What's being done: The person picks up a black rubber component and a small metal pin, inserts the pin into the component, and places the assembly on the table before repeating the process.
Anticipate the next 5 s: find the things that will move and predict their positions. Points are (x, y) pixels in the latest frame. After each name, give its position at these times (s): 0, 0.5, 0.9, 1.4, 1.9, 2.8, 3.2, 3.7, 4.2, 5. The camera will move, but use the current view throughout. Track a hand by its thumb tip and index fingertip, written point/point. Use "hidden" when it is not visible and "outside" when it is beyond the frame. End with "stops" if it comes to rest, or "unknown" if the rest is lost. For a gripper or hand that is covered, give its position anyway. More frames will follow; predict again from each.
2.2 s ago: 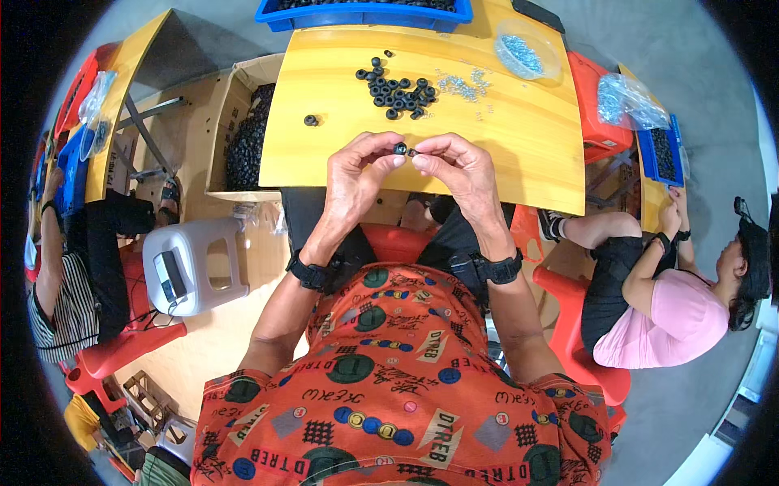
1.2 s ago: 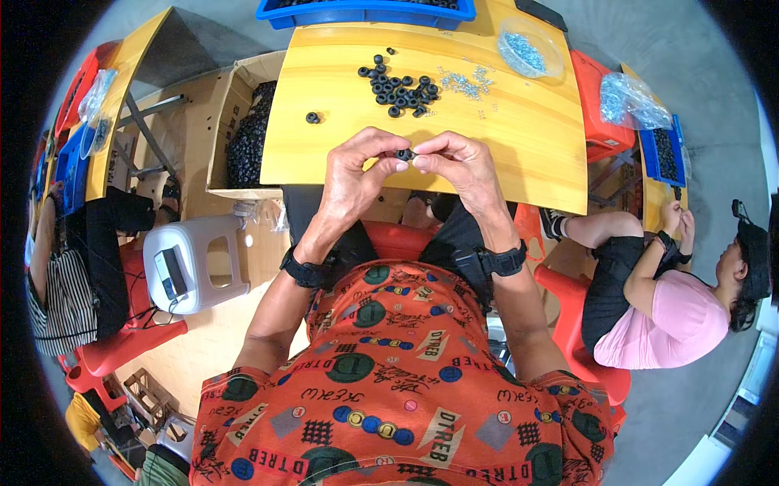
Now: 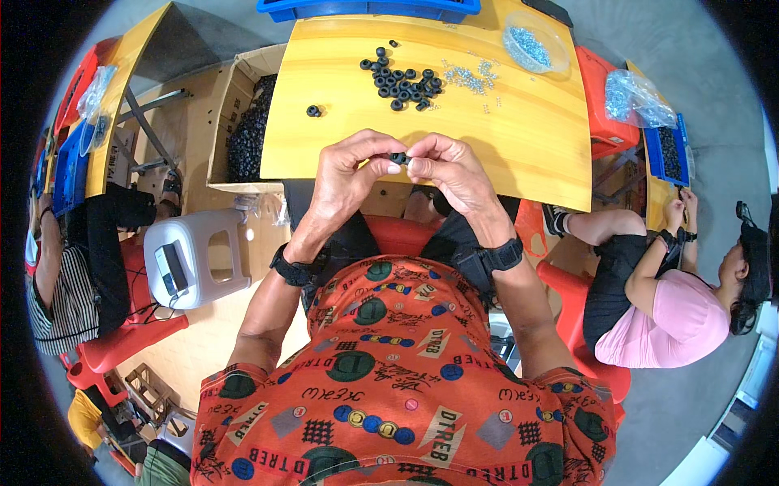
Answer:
black rubber component: (398, 158) (397, 161) (393, 173) (399, 200) (399, 198) (398, 196) (397, 238) (397, 219) (400, 217) (395, 210)
left hand: (389, 169)/(401, 154) (388, 171)/(400, 155) (393, 189)/(399, 166) (406, 220)/(412, 192) (401, 214)/(415, 189) (387, 204)/(407, 178) (396, 247)/(410, 219) (383, 219)/(405, 203) (406, 235)/(415, 197) (397, 223)/(405, 199)
right hand: (410, 166)/(407, 160) (408, 167)/(402, 154) (406, 177)/(392, 147) (414, 204)/(406, 171) (412, 204)/(410, 155) (406, 209)/(405, 152) (407, 251)/(407, 198) (404, 223)/(405, 185) (414, 230)/(409, 159) (411, 208)/(397, 176)

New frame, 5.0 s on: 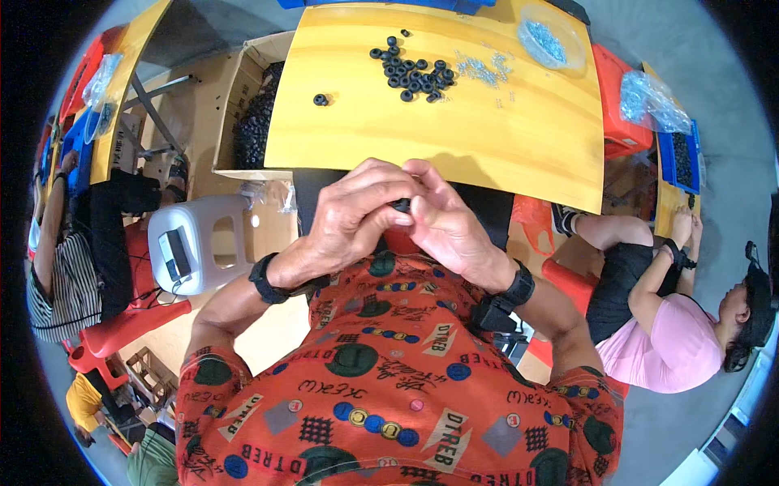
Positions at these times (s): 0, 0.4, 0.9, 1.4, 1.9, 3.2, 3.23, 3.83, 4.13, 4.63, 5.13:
black rubber component: (400, 205) (403, 195) (393, 181) (386, 178) (382, 186) (379, 211) (380, 213) (369, 202) (306, 111) (315, 96) (326, 101)
left hand: (402, 218)/(411, 195) (403, 212)/(418, 189) (387, 198)/(398, 171) (382, 192)/(385, 171) (376, 199)/(384, 178) (388, 228)/(388, 204) (388, 230)/(388, 205) (375, 214)/(377, 191) (303, 125)/(299, 105) (308, 102)/(308, 88) (389, 111)/(387, 96)
right hand: (417, 204)/(403, 170) (422, 196)/(413, 166) (405, 192)/(407, 187) (401, 189)/(399, 181) (398, 191)/(397, 187) (390, 220)/(384, 186) (389, 221)/(384, 188) (379, 203)/(370, 177) (409, 183)/(400, 168) (469, 149)/(467, 145) (435, 118)/(436, 112)

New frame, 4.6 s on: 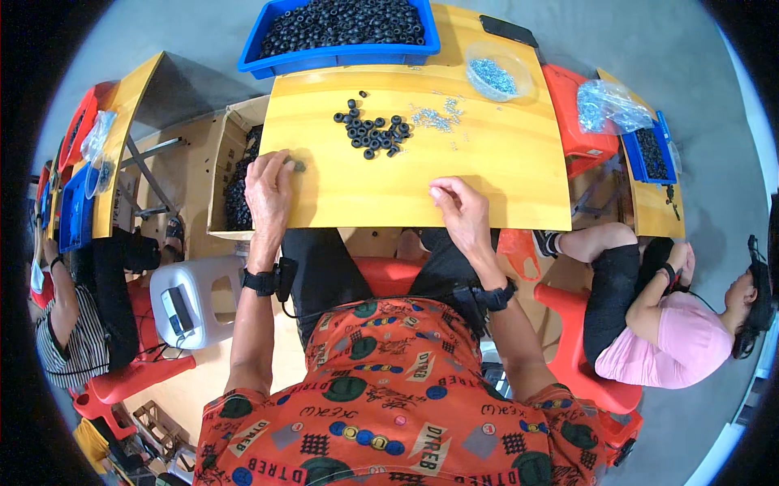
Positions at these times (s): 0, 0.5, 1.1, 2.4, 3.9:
black rubber component: (369, 154) (369, 154) (366, 163) (371, 183) (350, 175)
left hand: (284, 168)/(282, 155) (354, 169)/(351, 155) (366, 174)/(363, 164) (373, 195)/(371, 177) (354, 186)/(350, 171)
right hand: (431, 193)/(429, 190) (396, 169)/(396, 164) (411, 160)/(412, 154) (383, 188)/(383, 184) (407, 155)/(403, 148)

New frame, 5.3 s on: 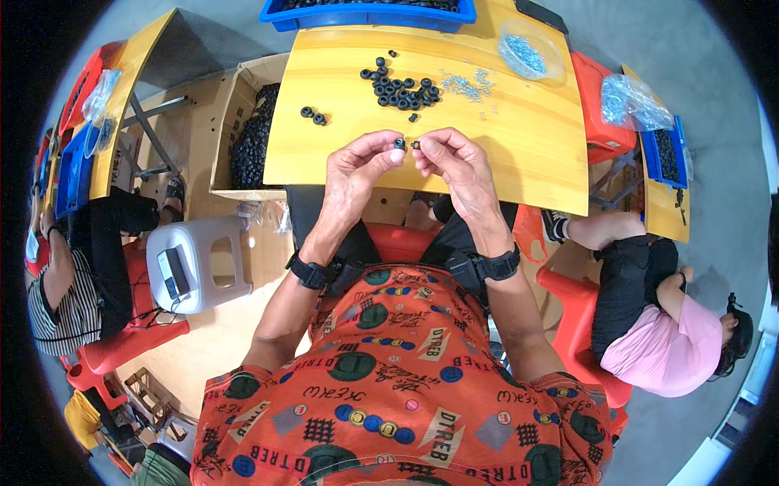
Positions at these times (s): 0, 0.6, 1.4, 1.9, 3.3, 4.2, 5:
black rubber component: (399, 143) (400, 149) (400, 156) (396, 157) (396, 184) (394, 200) (387, 211)
small dark pin: (416, 145) (410, 149) (408, 154) (406, 157) hidden hidden hidden
left hand: (396, 157)/(396, 140) (397, 163)/(396, 144) (396, 164)/(402, 148) (391, 167)/(398, 151) (388, 188)/(401, 171) (392, 212)/(401, 190) (387, 221)/(395, 197)
right hand: (425, 144)/(417, 145) (418, 145)/(411, 150) (414, 147)/(410, 157) (412, 150)/(408, 161) (404, 187)/(403, 164) (403, 200)/(397, 175) (397, 209)/(392, 180)

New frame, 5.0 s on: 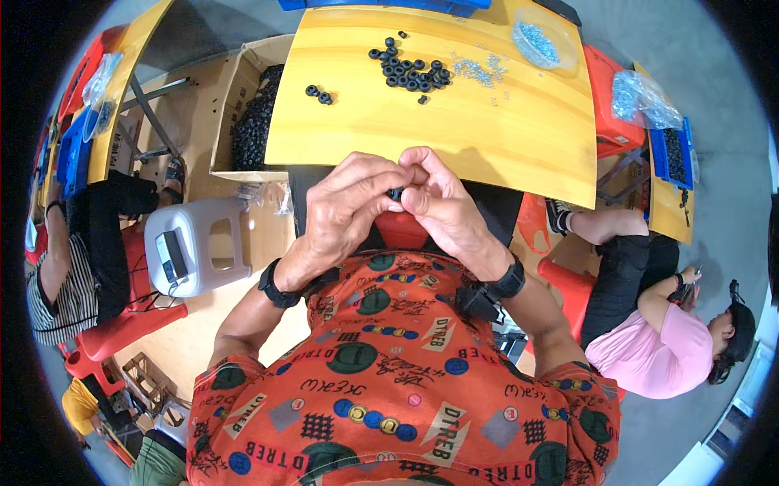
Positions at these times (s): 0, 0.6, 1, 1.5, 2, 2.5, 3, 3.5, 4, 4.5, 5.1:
black rubber component: (396, 193) (315, 116) (312, 107) stops
black rubber component: (425, 86) (425, 86) (425, 86) (424, 84) (426, 98) (406, 120) (373, 118) (388, 122) (400, 130) (392, 128) (382, 126)
left hand: (394, 204)/(404, 179) (312, 129)/(308, 110) (310, 121)/(304, 98) (358, 120)/(359, 101) (395, 122)/(393, 99) (400, 137)/(400, 115) (373, 133)/(370, 114) (388, 134)/(384, 117) (399, 145)/(400, 125) (400, 161)/(403, 141) (383, 141)/(382, 122)
right hand: (405, 192)/(401, 162) (414, 160)/(409, 140) (443, 131)/(446, 123) (425, 94)/(429, 87) (430, 109)/(429, 94) (412, 129)/(409, 118) (458, 106)/(461, 96) (489, 111)/(490, 105) (410, 137)/(412, 133) (404, 148)/(409, 148) (429, 110)/(422, 102)

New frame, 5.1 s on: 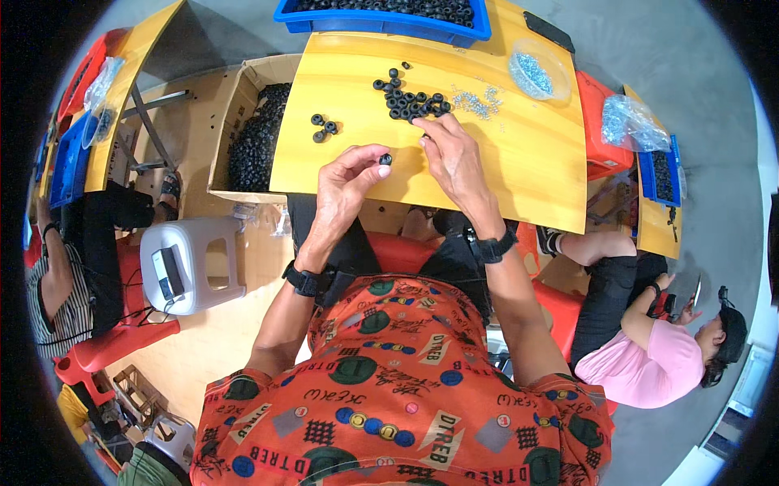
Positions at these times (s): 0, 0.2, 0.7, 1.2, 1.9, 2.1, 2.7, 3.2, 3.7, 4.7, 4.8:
black rubber component: (385, 159) (388, 161) (412, 176) (414, 176) (411, 180) (409, 180) (409, 195) (412, 201) (416, 206) (300, 131) (302, 131)
small dark pin: (424, 136) (427, 155) (433, 177) (426, 179) (420, 183) (418, 183) hidden hidden hidden hidden hidden
left hand: (384, 173)/(383, 154) (388, 176)/(386, 154) (409, 193)/(407, 168) (410, 191)/(413, 171) (406, 192)/(409, 172) (403, 193)/(410, 175) (406, 209)/(411, 191) (408, 213)/(416, 190) (415, 220)/(422, 199) (296, 144)/(292, 128) (298, 141)/(292, 125)
right hand: (428, 143)/(421, 135) (428, 160)/(426, 147) (438, 181)/(435, 176) (429, 183)/(429, 178) (423, 185)/(423, 180) (421, 186)/(420, 181) (419, 201)/(417, 195) (420, 209)/(418, 181) (427, 211)/(423, 183) (449, 192)/(443, 181) (457, 190)/(451, 180)

